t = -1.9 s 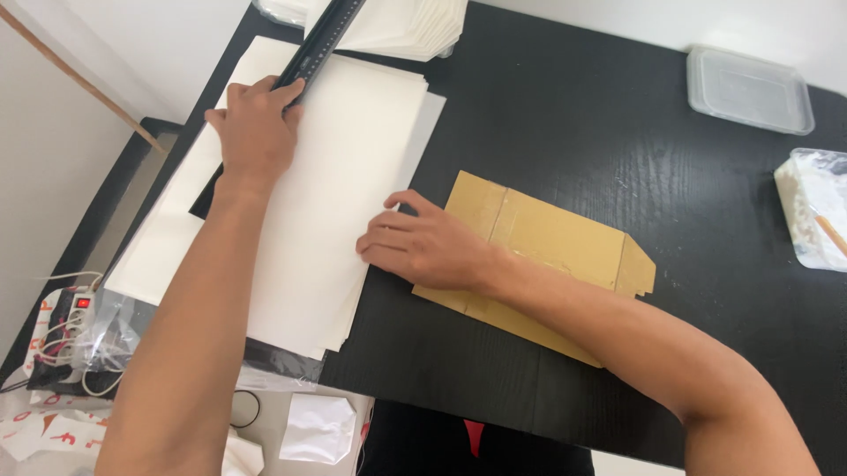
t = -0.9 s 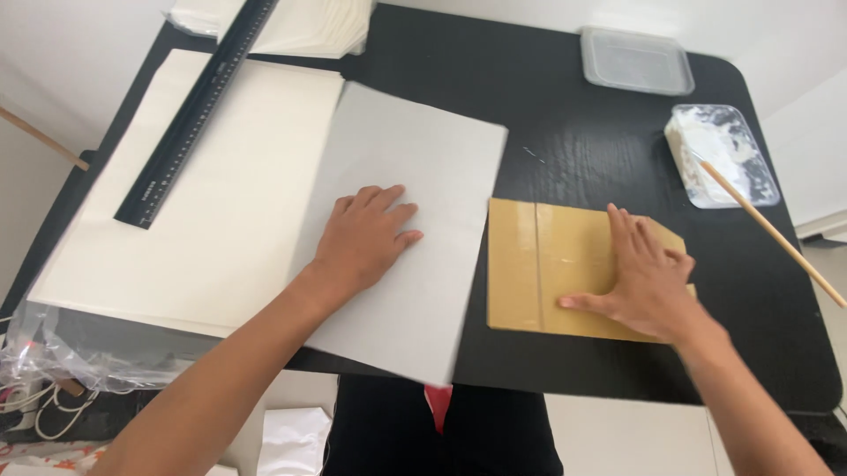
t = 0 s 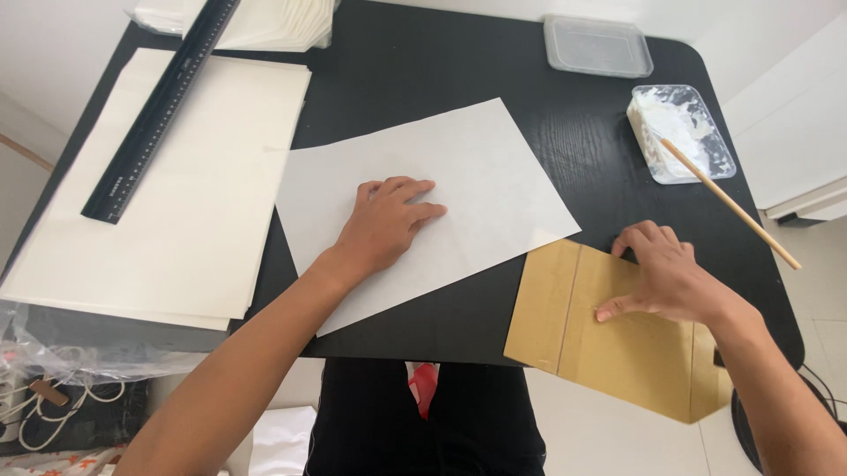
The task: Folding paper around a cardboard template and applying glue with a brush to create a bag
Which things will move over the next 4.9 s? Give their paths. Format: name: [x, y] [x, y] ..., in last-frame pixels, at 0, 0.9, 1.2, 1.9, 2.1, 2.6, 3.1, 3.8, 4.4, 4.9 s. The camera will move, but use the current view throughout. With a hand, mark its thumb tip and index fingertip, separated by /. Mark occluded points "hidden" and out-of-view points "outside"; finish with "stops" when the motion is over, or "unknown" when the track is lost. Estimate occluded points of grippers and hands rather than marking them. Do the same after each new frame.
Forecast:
white paper sheet: [421, 212] [458, 241] [460, 227] stops
brown cardboard template: [615, 324] [493, 206] [476, 205] [467, 205] [467, 192] stops
left hand: [422, 213]/[442, 216] [411, 209]/[414, 199] [402, 205]/[411, 190] [403, 207]/[404, 193] [402, 206]/[404, 185] stops
right hand: [596, 322]/[613, 262] [535, 176]/[541, 156] [516, 183]/[540, 153] [534, 207]/[530, 195] [532, 210]/[531, 187] stops

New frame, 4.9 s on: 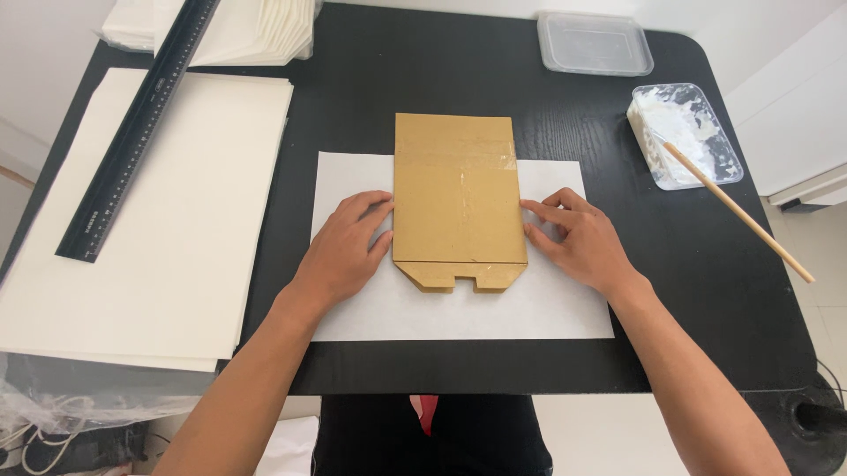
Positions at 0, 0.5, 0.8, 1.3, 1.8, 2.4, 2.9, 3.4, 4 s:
white paper sheet: [455, 245] [455, 245] [458, 245] [460, 247] [480, 249] [485, 248] [487, 249] [492, 246] [491, 242]
left hand: [393, 230]/[394, 206] [360, 217]/[337, 181] [358, 217]/[341, 178] [348, 210]/[343, 188] [476, 203]/[449, 195] [433, 211]/[448, 206] [449, 239]/[460, 216] stops
right hand: [526, 227]/[526, 206] [522, 224]/[525, 199] [520, 232]/[522, 205] [520, 233]/[527, 200] [522, 234]/[523, 205] [523, 234]/[523, 204] [520, 233]/[523, 203] [543, 213]/[566, 188] [559, 184]/[563, 191]

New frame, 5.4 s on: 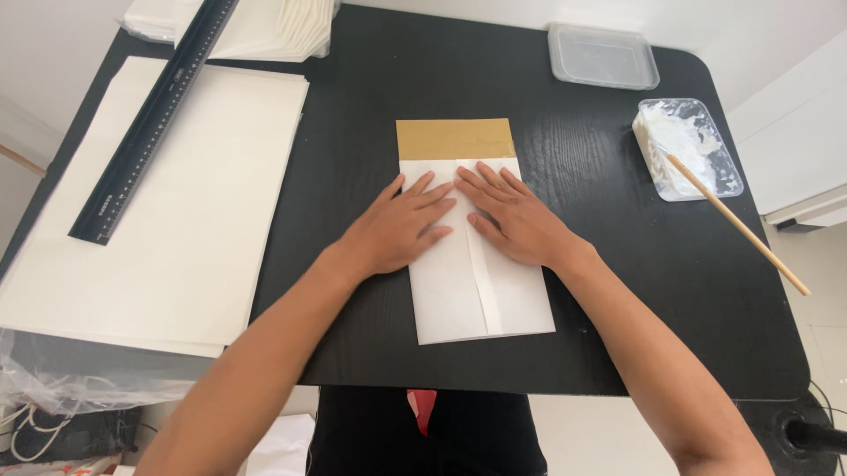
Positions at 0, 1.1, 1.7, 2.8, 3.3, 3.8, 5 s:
white paper sheet: [472, 247] [472, 250] [478, 253] [486, 252] [483, 250] [477, 266] [497, 258]
brown cardboard template: [463, 205] [460, 208] [445, 216] [450, 215] [447, 215] [430, 231] [432, 225]
left hand: [451, 229]/[455, 202] [410, 240]/[417, 230] [427, 263]/[433, 244] [432, 243]/[460, 224] [424, 241]/[457, 230] [413, 272]/[442, 252] [483, 203]/[486, 207]
right hand: [470, 217]/[453, 184] [467, 217]/[450, 185] [466, 205]/[461, 169] [466, 274]/[451, 268] [491, 270]/[536, 229] [560, 342]/[592, 297] [728, 229]/[781, 220]

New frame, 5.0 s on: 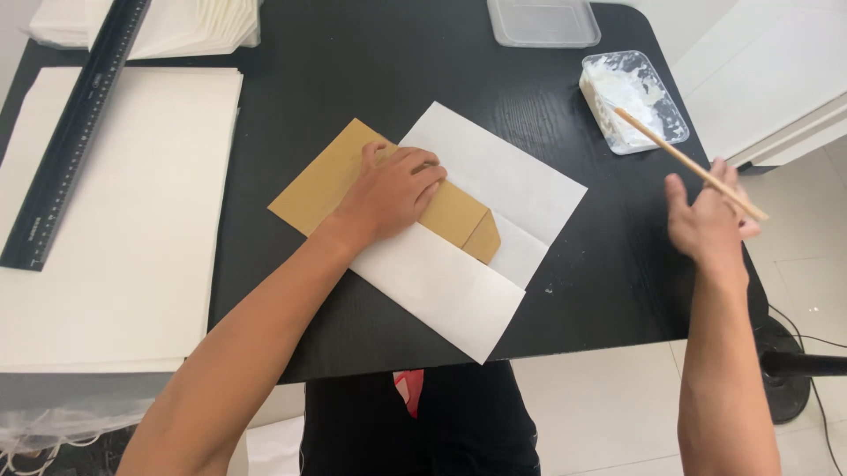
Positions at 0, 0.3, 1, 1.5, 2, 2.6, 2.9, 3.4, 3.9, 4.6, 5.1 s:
white paper sheet: [457, 234] [453, 234] [439, 241] stops
brown cardboard template: [386, 209] [383, 209] [370, 224] stops
wooden glue brush: [684, 159] [720, 99] [724, 51] [723, 57] [678, 40] [537, 107] [514, 111] [508, 116] [525, 130] [566, 158] [598, 183]
left hand: [433, 180]/[438, 184] [433, 179]/[430, 186] [429, 182]/[420, 182] [430, 182]/[418, 185] [431, 185]/[424, 175] [436, 188]/[435, 165] stops
right hand: [673, 175]/[722, 160] [706, 93]/[705, 97] [729, 48]/[718, 61] [715, 57]/[696, 78] [729, 26]/[727, 35] [518, 106]/[518, 105] [492, 109]/[494, 109] [490, 114]/[491, 116] [504, 129]/[506, 127] [545, 156]/[544, 152] [581, 179]/[583, 180]

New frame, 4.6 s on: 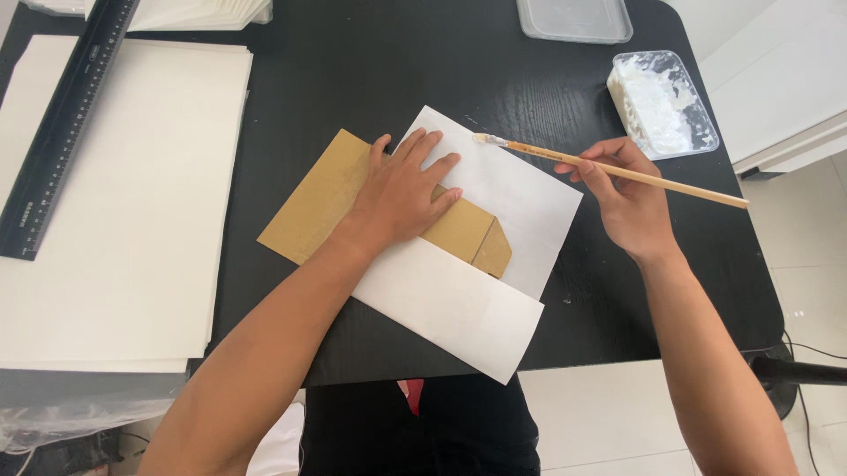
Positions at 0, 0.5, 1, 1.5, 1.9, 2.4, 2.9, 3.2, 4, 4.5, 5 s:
wooden glue brush: [610, 169] [641, 199] [672, 221] [704, 237] [740, 234] [809, 127] [782, 102] [647, 123] [556, 122] [564, 134] [582, 149]
right hand: [576, 161]/[576, 157] [613, 188]/[615, 189] [648, 212]/[647, 210] [676, 228]/[674, 227] [723, 233]/[720, 226] [801, 123]/[798, 123] [801, 102]/[799, 100] [601, 109]/[611, 116] [520, 114]/[524, 113] [528, 127]/[532, 127] [547, 143]/[548, 137]

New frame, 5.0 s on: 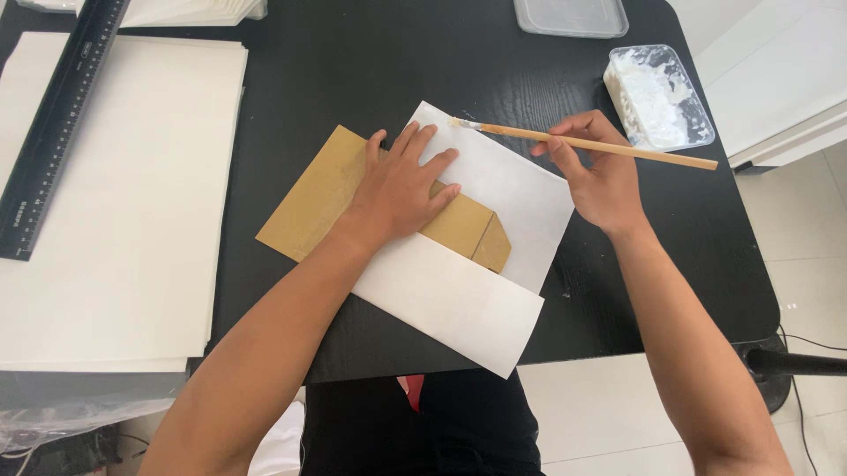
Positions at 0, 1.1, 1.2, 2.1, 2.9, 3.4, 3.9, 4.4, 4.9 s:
wooden glue brush: [582, 143] [632, 177] [635, 181] [680, 215] [723, 228] [810, 149] [764, 159] [728, 190] [733, 187]
right hand: [547, 137]/[548, 132] [601, 170]/[593, 166] [604, 176]/[596, 169] [649, 211]/[644, 202] [694, 225]/[684, 218] [795, 135]/[790, 137] [788, 140]/[776, 152] [715, 176]/[702, 186] [733, 176]/[722, 185]

